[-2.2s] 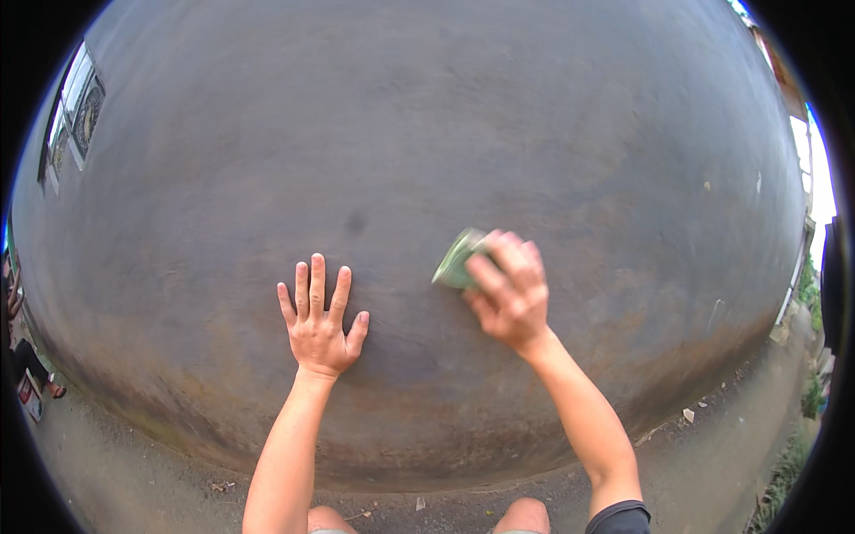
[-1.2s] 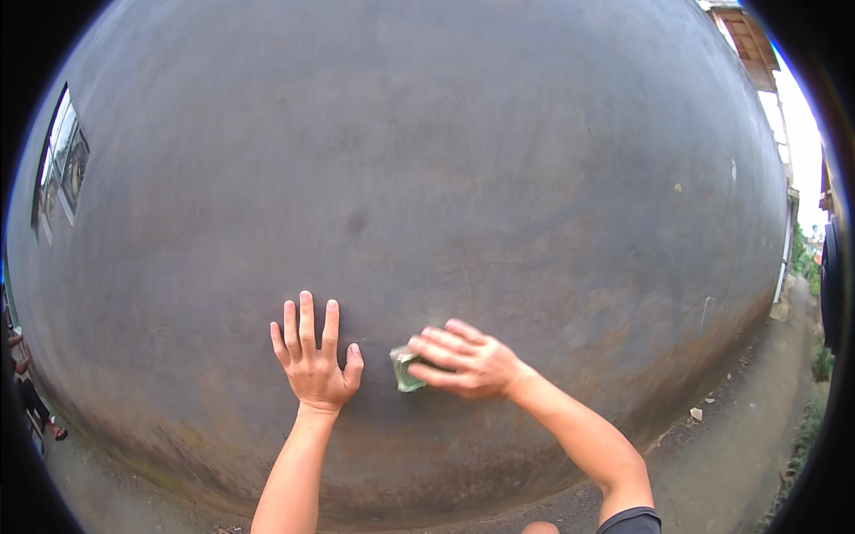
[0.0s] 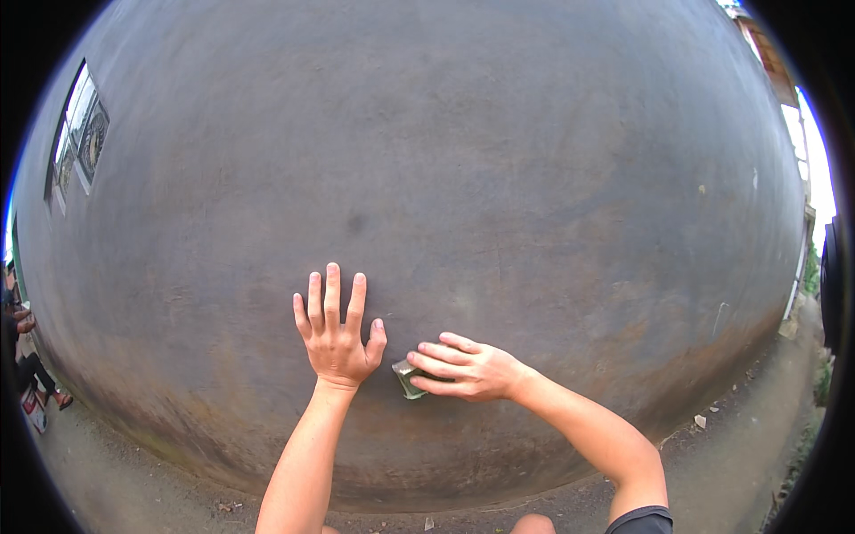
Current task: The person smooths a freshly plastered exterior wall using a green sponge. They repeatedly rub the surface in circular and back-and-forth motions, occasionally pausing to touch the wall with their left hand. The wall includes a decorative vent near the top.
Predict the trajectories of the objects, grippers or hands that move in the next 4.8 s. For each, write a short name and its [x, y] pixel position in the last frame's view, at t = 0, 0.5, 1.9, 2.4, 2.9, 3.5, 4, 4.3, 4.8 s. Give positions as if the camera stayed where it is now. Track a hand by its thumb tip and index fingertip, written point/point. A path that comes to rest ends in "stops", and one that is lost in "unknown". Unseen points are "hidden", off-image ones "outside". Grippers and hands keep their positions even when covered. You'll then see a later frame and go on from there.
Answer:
green sponge pad: [422, 376] [429, 370] [466, 318] [480, 324] [476, 288] [505, 308] [509, 259] [531, 334] [472, 253]
left hand: [372, 320]/[358, 275] [372, 320]/[360, 275] [459, 339]/[469, 298] [470, 340]/[471, 325] [463, 297]/[483, 281] [494, 322]/[515, 305] [492, 283]/[511, 255] [517, 331]/[540, 316] [483, 288]/[499, 265]
right hand: [439, 372]/[416, 366] [446, 369]/[424, 362] [463, 335]/[470, 304] [564, 270]/[575, 237] [575, 274]/[583, 243] [567, 284]/[577, 247] [567, 302]/[568, 263] [568, 303]/[565, 267] [579, 295]/[580, 259]

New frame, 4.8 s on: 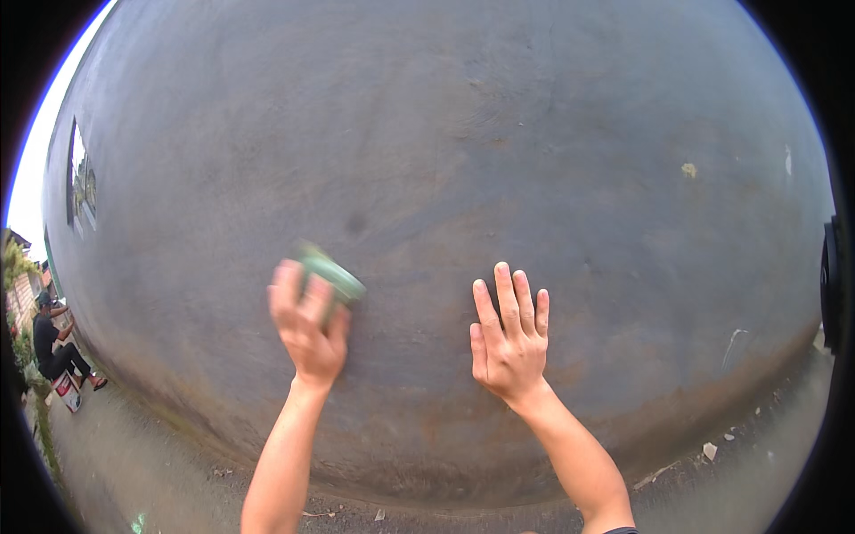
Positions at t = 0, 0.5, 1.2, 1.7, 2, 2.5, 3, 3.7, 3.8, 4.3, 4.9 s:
green sponge pad: [325, 282] [291, 251] [281, 273] [412, 351] [417, 317] [392, 297] [295, 251] [301, 250] [359, 281] [418, 342] [438, 329]
left hand: [352, 313]/[342, 296] [337, 286]/[324, 258] [342, 296]/[317, 268] [400, 346]/[416, 333] [394, 326]/[407, 310] [379, 310]/[387, 288] [353, 281]/[338, 250] [339, 282]/[319, 255] [372, 315]/[372, 295] [406, 336]/[422, 321] [421, 340]/[443, 329]
right hand: [476, 325]/[473, 283] [516, 332]/[519, 292] [519, 332]/[519, 296] stops

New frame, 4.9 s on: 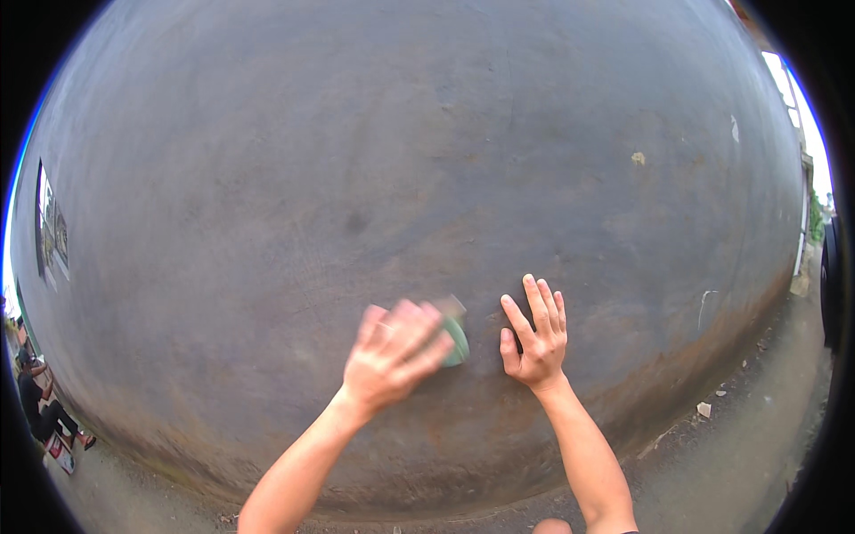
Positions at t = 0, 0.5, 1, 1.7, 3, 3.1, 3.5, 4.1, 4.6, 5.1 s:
green sponge pad: [432, 335] [381, 268] [415, 288] [435, 279] [372, 234] [464, 305] [460, 318] [412, 255] [470, 316] [468, 316]
left hand: [416, 349]/[438, 334] [390, 304]/[383, 274] [426, 324]/[432, 299] [436, 315]/[449, 289] [415, 272]/[419, 239] [448, 321]/[468, 300] [443, 321]/[473, 299] [425, 299]/[439, 272] [454, 332]/[476, 316] [449, 324]/[475, 304]
right hand: [509, 328]/[503, 296] [512, 328]/[507, 296] [513, 327]/[504, 297] [516, 328]/[505, 298] [523, 329]/[519, 293] [521, 329]/[518, 293] [522, 330]/[518, 294] [522, 331]/[521, 294] stops

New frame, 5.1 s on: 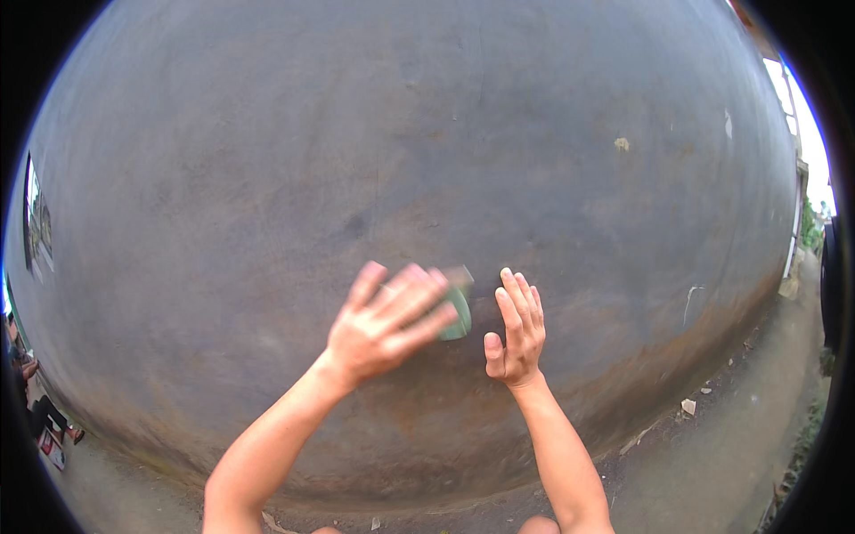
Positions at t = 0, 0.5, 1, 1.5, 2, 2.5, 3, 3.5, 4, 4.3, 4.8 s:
green sponge pad: [436, 306] [350, 224] [454, 296] [399, 234] [335, 233] [457, 343] [409, 291] [381, 258] [431, 312] [425, 315] [520, 179]
left hand: [417, 313]/[442, 293] [383, 261]/[382, 226] [428, 299]/[449, 273] [402, 274]/[403, 241] [377, 268]/[373, 231] [438, 344]/[466, 329] [394, 307]/[413, 283] [380, 292]/[383, 261] [423, 341]/[425, 309] [386, 322]/[383, 274] [365, 294]/[353, 244]

